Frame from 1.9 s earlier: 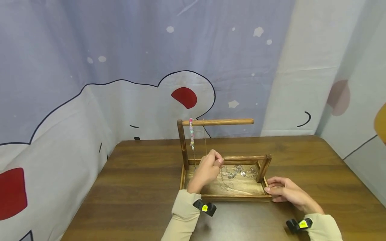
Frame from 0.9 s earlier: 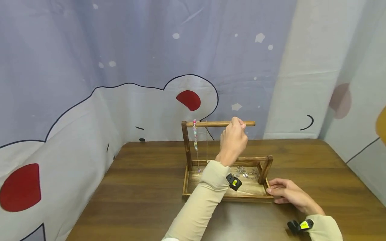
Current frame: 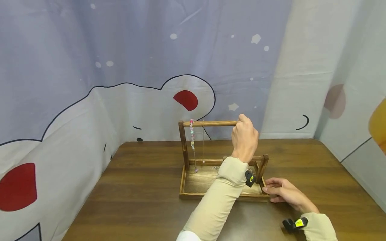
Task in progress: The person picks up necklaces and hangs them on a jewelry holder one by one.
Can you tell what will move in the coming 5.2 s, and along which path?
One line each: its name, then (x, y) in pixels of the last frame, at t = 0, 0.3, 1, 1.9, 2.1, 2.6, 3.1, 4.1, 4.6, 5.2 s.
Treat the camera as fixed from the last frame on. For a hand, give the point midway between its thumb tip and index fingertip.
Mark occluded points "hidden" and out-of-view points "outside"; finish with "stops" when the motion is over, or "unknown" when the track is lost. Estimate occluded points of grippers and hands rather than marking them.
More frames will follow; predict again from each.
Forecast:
thin fine-chain necklace: hidden hidden hidden hidden (212, 128) (212, 143) stops
chain necklace with white pearls: hidden hidden (228, 174) (228, 174) (228, 174) (228, 174) (228, 174) (230, 175) (226, 172) (218, 166)
left hand: (244, 122) (237, 121) (219, 124) (208, 127) (210, 132) (213, 151) (221, 173) (222, 181) (219, 166) (216, 139)

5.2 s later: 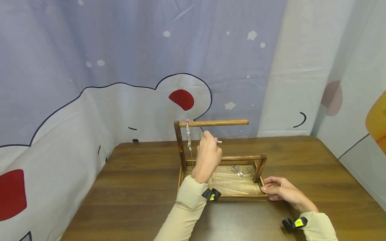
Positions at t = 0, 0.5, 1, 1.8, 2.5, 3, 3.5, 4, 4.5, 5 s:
chain necklace with white pearls: (215, 167) (246, 127) (262, 119) (247, 121) (228, 121) (220, 133) (218, 140) stops
left hand: (213, 139) (239, 126) (256, 120) (239, 118) (223, 123) (219, 136) (214, 151) (228, 176) (240, 181) (240, 178)

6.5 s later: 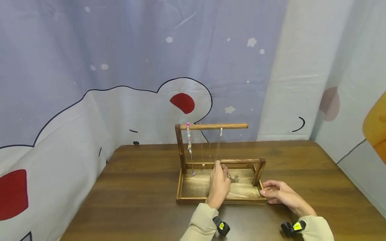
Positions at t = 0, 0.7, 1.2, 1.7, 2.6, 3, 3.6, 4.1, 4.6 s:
silver link necklace with pendant: (231, 177) (219, 176) (223, 169) (236, 158) (244, 153) (237, 145) (234, 152) (232, 148) (231, 149)
left hand: (224, 168) (215, 150) (227, 133) (239, 125) (245, 124) (235, 127) (234, 136) (232, 146) (226, 153)

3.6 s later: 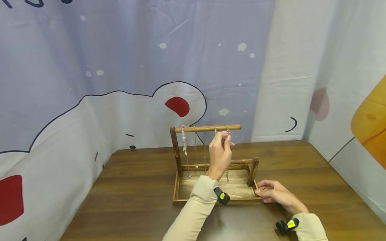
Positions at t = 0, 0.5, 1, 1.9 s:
left hand: (227, 137) (226, 147) (220, 153) (165, 170)

